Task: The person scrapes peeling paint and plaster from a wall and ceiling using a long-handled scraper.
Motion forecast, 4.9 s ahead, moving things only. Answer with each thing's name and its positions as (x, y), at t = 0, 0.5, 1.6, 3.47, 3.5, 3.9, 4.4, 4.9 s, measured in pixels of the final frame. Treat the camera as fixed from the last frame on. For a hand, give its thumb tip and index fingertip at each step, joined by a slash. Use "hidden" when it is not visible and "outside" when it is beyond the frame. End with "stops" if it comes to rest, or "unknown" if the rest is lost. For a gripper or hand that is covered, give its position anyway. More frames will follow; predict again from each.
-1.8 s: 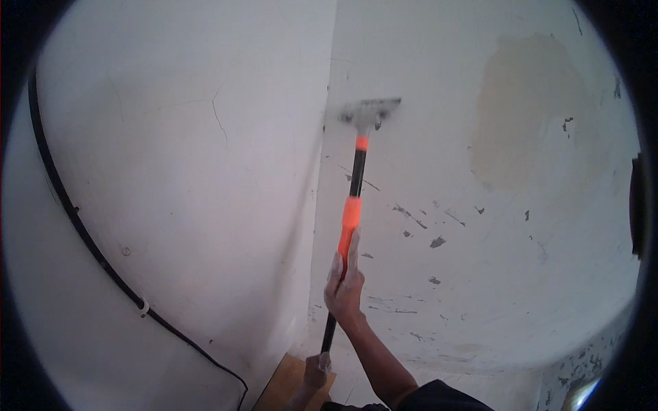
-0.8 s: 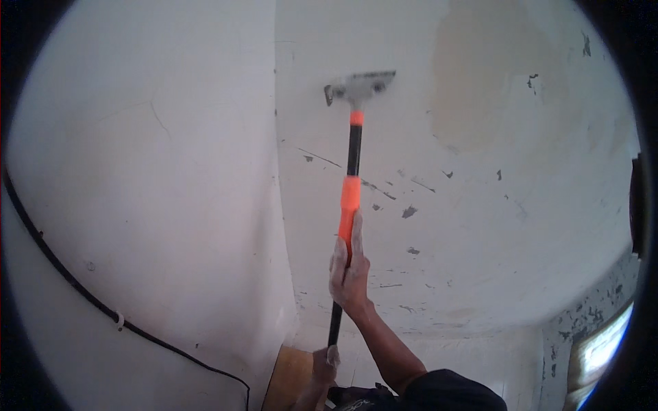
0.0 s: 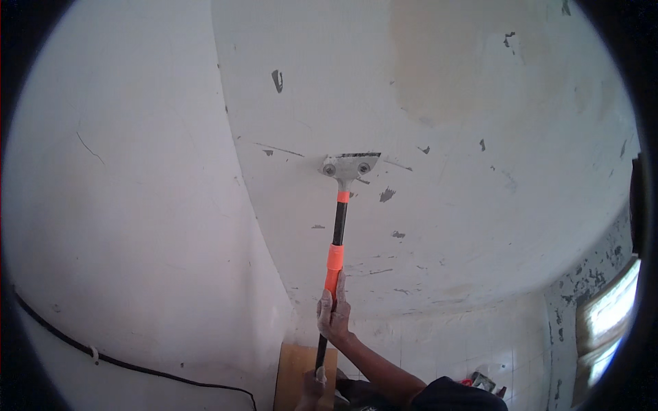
long-handled orange and black scraper: (335, 257) (338, 268) (340, 272) (331, 274) (331, 271) (340, 269) (350, 248) (353, 261)
left hand: (323, 368)/(323, 377) (318, 355)/(318, 365) (336, 362)/(335, 370) (311, 358)/(311, 368) (310, 354)/(310, 364) (317, 356)/(315, 366) (314, 350)/(311, 361) (308, 349)/(303, 360)
right hand: (325, 296)/(342, 273) (334, 266)/(327, 264) (330, 265)/(338, 262) (321, 270)/(323, 273) (322, 266)/(324, 269) (334, 265)/(335, 272) (345, 253)/(339, 261) (354, 250)/(342, 261)

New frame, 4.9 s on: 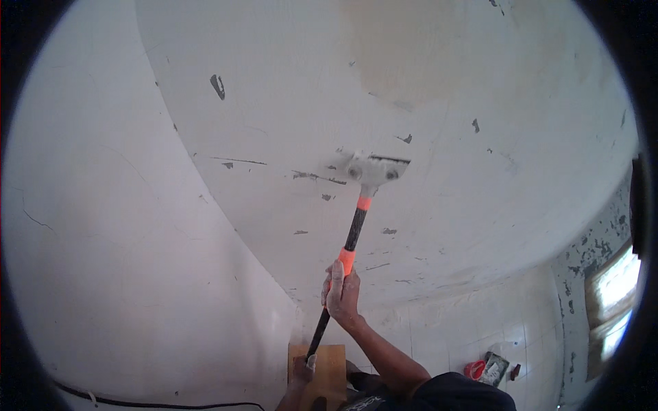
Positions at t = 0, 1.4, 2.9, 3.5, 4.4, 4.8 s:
long-handled orange and black scraper: (347, 260) (369, 254) (395, 239) (376, 249) (354, 268) (356, 253)
left hand: (313, 351)/(309, 362) (311, 355)/(304, 363) (324, 344)/(315, 354) (321, 353)/(314, 363) (325, 357)/(325, 368) (329, 353)/(329, 363)
right hand: (340, 255)/(330, 267) (364, 258)/(349, 271) (408, 239)/(386, 253) (379, 257)/(363, 268) (353, 264)/(347, 271) (352, 261)/(347, 269)

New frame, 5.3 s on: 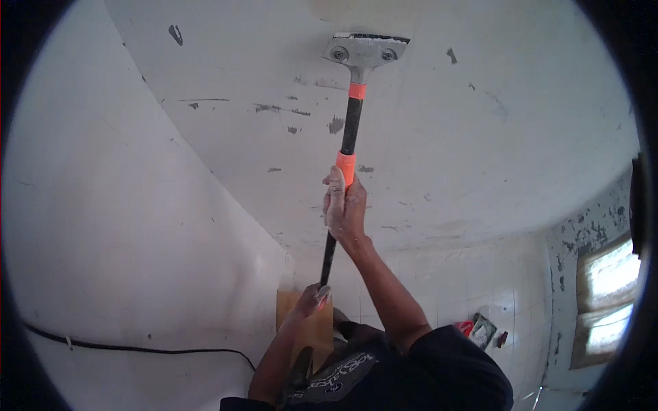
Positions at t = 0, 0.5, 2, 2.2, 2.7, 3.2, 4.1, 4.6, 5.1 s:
long-handled orange and black scraper: (345, 167) (403, 238) (346, 239) (359, 237) (368, 221) (382, 213) (362, 208) (363, 205) (386, 210)
left hand: (330, 298)/(325, 299) (368, 290)/(363, 268) (340, 235)/(353, 237) (352, 227)/(366, 237) (355, 211)/(377, 222) (370, 204)/(390, 214) (355, 201)/(375, 211) (353, 200)/(375, 210) (366, 195)/(384, 209)
right hand: (336, 181)/(332, 192) (393, 242)/(389, 251) (379, 270)/(376, 268) (386, 270)/(381, 266) (395, 257)/(392, 255) (409, 237)/(406, 246) (392, 232)/(386, 234) (401, 232)/(395, 236) (402, 230)/(395, 234)

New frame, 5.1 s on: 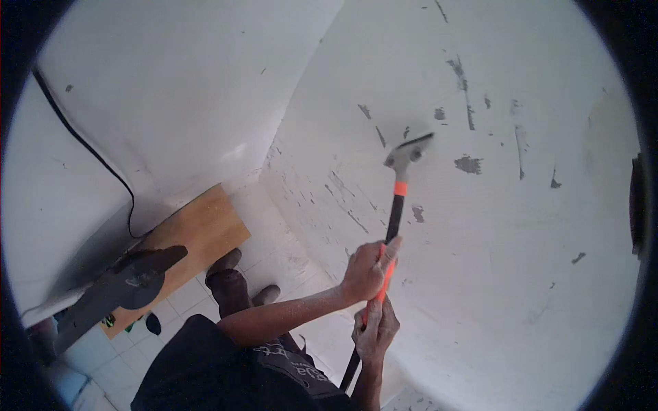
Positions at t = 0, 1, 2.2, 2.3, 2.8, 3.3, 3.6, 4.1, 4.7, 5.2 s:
long-handled orange and black scraper: (388, 259) (388, 241) (367, 193) (363, 195) (373, 209) (374, 190) (370, 176) (371, 175) (369, 152) (384, 187)
left hand: (392, 230)/(385, 255) (391, 213)/(387, 234) (373, 181)/(370, 213) (369, 179)/(366, 212) (376, 189)/(369, 212) (383, 175)/(374, 211) (377, 156)/(373, 189) (377, 149)/(367, 185) (378, 136)/(373, 170) (388, 169)/(389, 176)
right hand: (379, 289)/(367, 282) (374, 275)/(365, 268) (365, 254)/(359, 244) (360, 252)/(355, 241) (357, 251)/(349, 245) (367, 251)/(359, 241) (363, 235)/(352, 228) (365, 220)/(354, 216) (365, 215)/(359, 205) (378, 232)/(364, 230)

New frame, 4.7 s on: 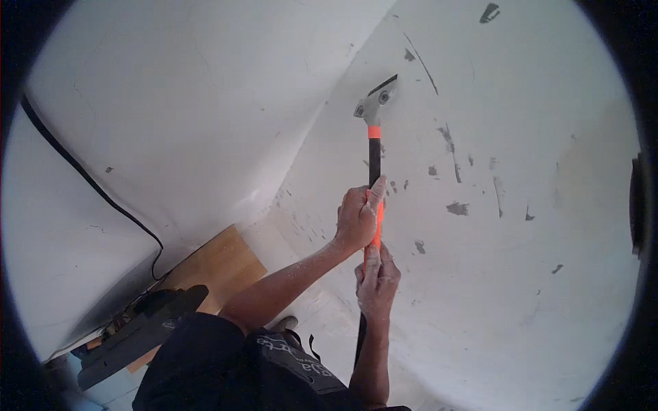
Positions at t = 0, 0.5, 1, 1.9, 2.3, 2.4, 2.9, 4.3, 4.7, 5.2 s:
long-handled orange and black scraper: (376, 203) (390, 230) (378, 234) (395, 308) (411, 271) (414, 272) (425, 271) (407, 244) (407, 260) (405, 223)
left hand: (382, 190)/(380, 216) (392, 214)/(393, 218) (369, 236)/(378, 215) (383, 233)/(393, 219) (415, 269)/(420, 277) (422, 266)/(421, 279) (434, 264)/(427, 279) (416, 240)/(412, 261) (416, 241)/(410, 262) (417, 217)/(410, 238)
right hand: (377, 256)/(371, 247) (388, 268)/(377, 267) (375, 278)/(365, 274) (385, 334)/(374, 322) (405, 308)/(385, 304) (413, 306)/(392, 306) (418, 306)/(400, 318) (403, 289)/(393, 283) (401, 289)/(389, 289) (403, 270)/(387, 280)

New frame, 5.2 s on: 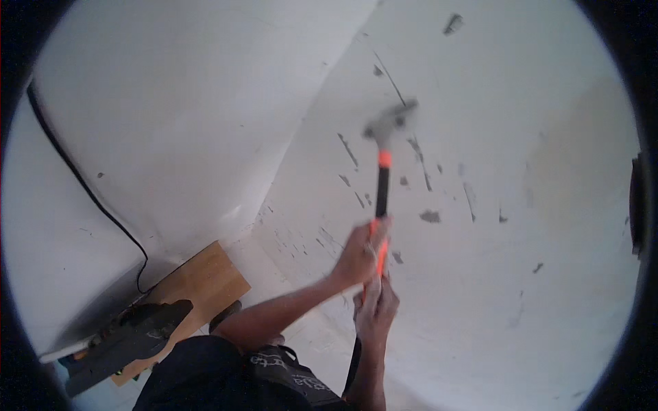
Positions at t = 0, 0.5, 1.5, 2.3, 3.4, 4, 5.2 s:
long-handled orange and black scraper: (379, 233) (383, 240) (380, 224) (355, 209) (363, 237) (340, 333) (335, 338)
left hand: (390, 226)/(385, 247) (396, 240)/(388, 262) (392, 234)/(385, 249) (362, 185)/(359, 208) (367, 237)/(365, 242) (318, 135)/(329, 91) (315, 160)/(316, 129)
right hand: (379, 279)/(365, 290) (383, 291)/(368, 300) (379, 285)/(370, 286) (353, 243)/(355, 234) (365, 277)/(354, 279) (333, 355)/(326, 353) (331, 361)/(319, 362)

